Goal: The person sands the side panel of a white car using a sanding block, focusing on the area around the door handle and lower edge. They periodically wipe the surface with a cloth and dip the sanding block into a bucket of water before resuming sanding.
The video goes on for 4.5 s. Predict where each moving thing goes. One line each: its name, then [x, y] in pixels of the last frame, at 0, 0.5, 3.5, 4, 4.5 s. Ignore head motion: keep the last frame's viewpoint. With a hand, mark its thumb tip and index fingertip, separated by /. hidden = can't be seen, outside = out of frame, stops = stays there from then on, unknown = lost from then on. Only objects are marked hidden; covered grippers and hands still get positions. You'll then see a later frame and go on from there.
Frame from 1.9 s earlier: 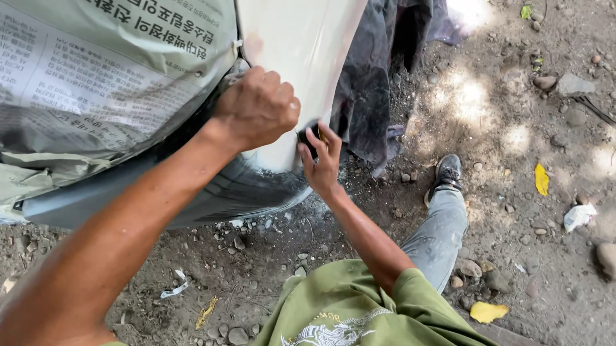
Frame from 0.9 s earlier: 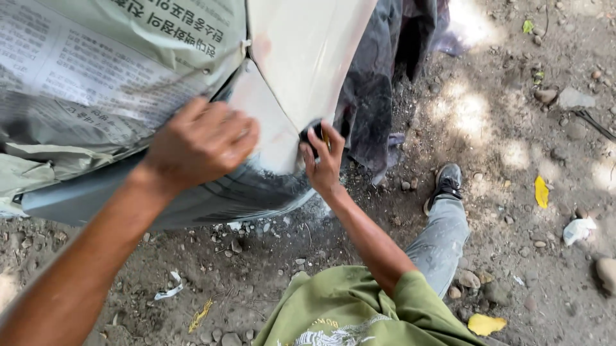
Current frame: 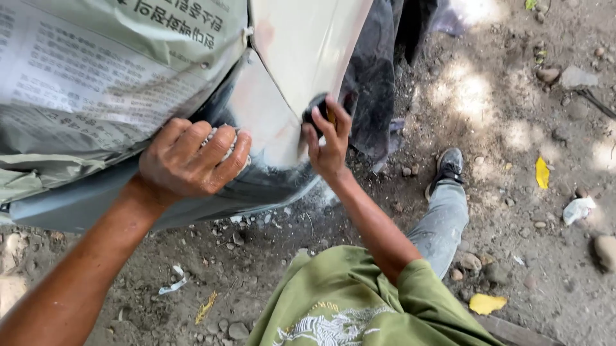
black and yellow sanding block: [319, 112] [320, 125] [427, 152] [403, 168] [434, 134]
right hand: [306, 129]/[311, 114] [311, 129]/[315, 115] [423, 143]/[430, 128] [398, 161]/[406, 151] [431, 128]/[439, 116]

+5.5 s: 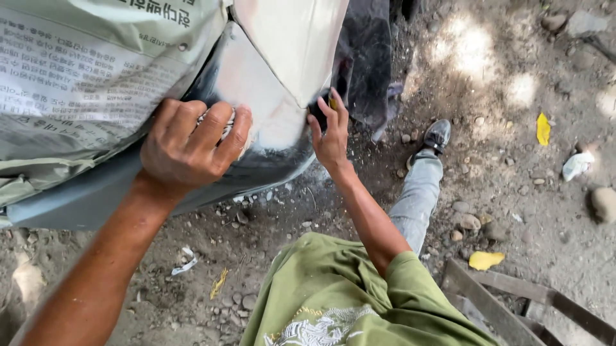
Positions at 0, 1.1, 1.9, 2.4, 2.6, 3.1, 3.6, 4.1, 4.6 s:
black and yellow sanding block: [322, 110] [351, 152] [307, 113] [307, 111] [308, 108] [306, 114] [312, 109] [308, 106] [306, 109]
crumpled off-white cloth: [219, 126] [339, 175] [199, 152] [203, 141] [204, 135] [211, 141] stops
left hand: [239, 121]/[240, 110] [352, 177]/[341, 143] [218, 155]/[217, 141] [227, 143]/[221, 127] [227, 141]/[223, 127] [233, 143]/[230, 127] stops
right hand: [308, 115]/[318, 96] [365, 143]/[357, 136] [291, 124]/[296, 109] [293, 122]/[296, 108] [294, 120]/[297, 107] [297, 118]/[301, 108] [297, 117]/[302, 105] [294, 115]/[300, 105] [292, 117]/[298, 106]

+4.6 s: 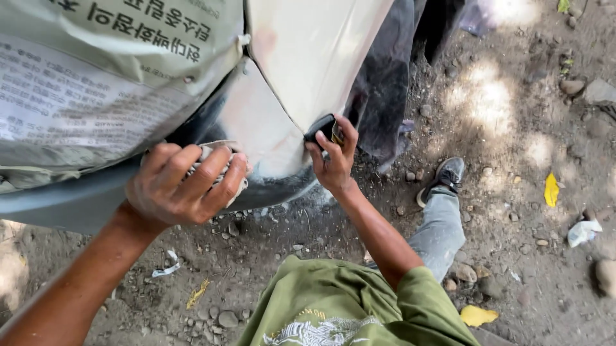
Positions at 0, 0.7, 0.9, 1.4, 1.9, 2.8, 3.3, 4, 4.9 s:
black and yellow sanding block: [323, 131] [343, 143] [333, 192] [322, 181] [318, 138] [307, 140] [304, 151] [305, 149] [316, 134]
crumpled off-white cloth: [218, 167] [265, 196] [308, 200] [305, 207] [159, 167] [162, 165] [164, 169] [168, 167] [169, 168]
left hand: [237, 163]/[236, 150] [267, 190]/[265, 172] [321, 204]/[310, 176] [317, 209]/[313, 186] [182, 163]/[174, 159] [182, 160]/[179, 156] [182, 163]/[181, 159] [187, 164]/[186, 157] [185, 166]/[188, 162]
right hand: [307, 137]/[315, 127] [357, 152]/[360, 137] [350, 181]/[342, 171] [325, 175]/[324, 164] [306, 135]/[313, 130] [296, 144]/[307, 132] [296, 154]/[306, 136] [301, 150]/[309, 135] [305, 145]/[315, 129]

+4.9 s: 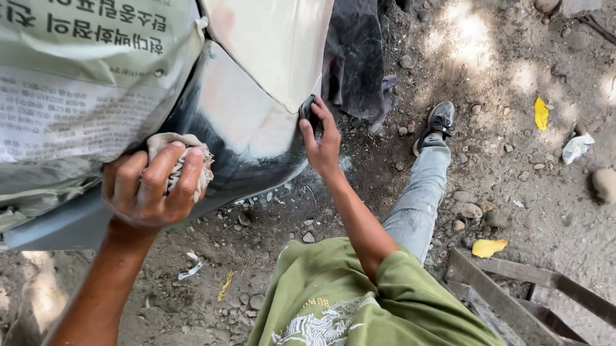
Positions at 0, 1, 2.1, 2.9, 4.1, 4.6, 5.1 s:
black and yellow sanding block: [311, 114] [314, 73] [315, 25] [292, 101] [294, 110] [310, 30] [287, 83]
crumpled off-white cloth: [182, 163] [181, 161] [179, 164] [175, 162] [175, 161] [177, 165] [275, 55]
left hand: [196, 160]/[197, 154] [199, 161]/[197, 151] [201, 166]/[195, 155] [196, 159]/[191, 147] [196, 161]/[191, 149] [205, 160]/[193, 153] [261, 36]/[260, 38]
right hand: [302, 126]/[308, 110] [304, 97]/[314, 77] [306, 55]/[318, 26] [299, 92]/[307, 67] [296, 108]/[304, 81] [306, 52]/[315, 24] [288, 75]/[298, 47]

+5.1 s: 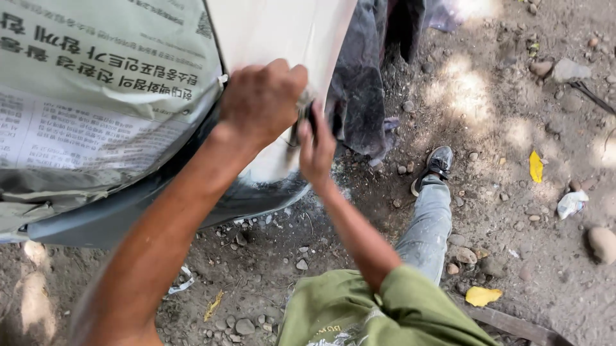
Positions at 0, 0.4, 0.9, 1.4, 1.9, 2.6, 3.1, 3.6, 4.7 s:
black and yellow sanding block: [308, 121] [302, 143] [326, 81] [306, 127] [305, 133] [303, 138] [324, 91] [327, 68] [328, 61]
crumpled off-white cloth: [301, 100] [248, 75] [234, 83] [220, 138] [205, 195] [211, 191] [216, 197] [216, 192] [211, 190]
left hand: [291, 84]/[290, 86] [298, 75]/[286, 83] [290, 75]/[281, 82] [271, 131]/[271, 124] [226, 195]/[235, 185] [237, 191]/[238, 181] [235, 198]/[240, 183] [238, 192]/[242, 181] [231, 189]/[235, 179]
right hand: [309, 114]/[320, 91] [307, 132]/[321, 108] [320, 97]/[329, 76] [312, 127]/[321, 103] [311, 127]/[319, 103] [307, 132]/[318, 109] [319, 101]/[333, 81] [320, 84]/[331, 63] [321, 81]/[333, 58]

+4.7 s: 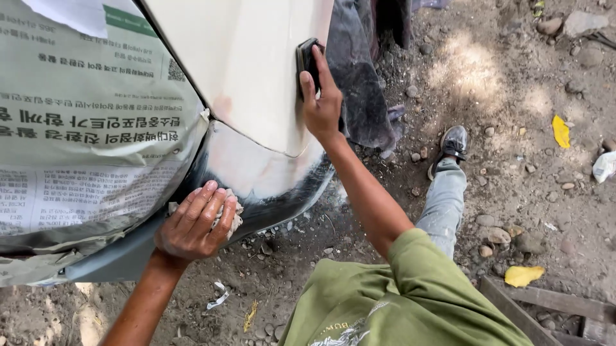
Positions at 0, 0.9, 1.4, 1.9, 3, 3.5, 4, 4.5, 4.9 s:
black and yellow sanding block: [308, 66] [287, 140] [299, 88] [304, 76] [303, 119] [310, 109] [327, 79] [301, 141] [308, 131]
left hand: [230, 207]/[232, 197] [228, 198]/[229, 189] [231, 202]/[231, 193] [230, 201]/[230, 193] [228, 203]/[229, 192] [229, 201]/[229, 192] [231, 200]/[231, 190] [230, 200]/[230, 191] [231, 195]/[230, 188]
right hand: [304, 88]/[314, 62] [290, 140]/[298, 114] [298, 103]/[306, 77] [304, 91]/[311, 65] [295, 117]/[308, 98] [298, 109]/[310, 90] [307, 93]/[321, 76] [293, 133]/[303, 114] [296, 129]/[307, 111]

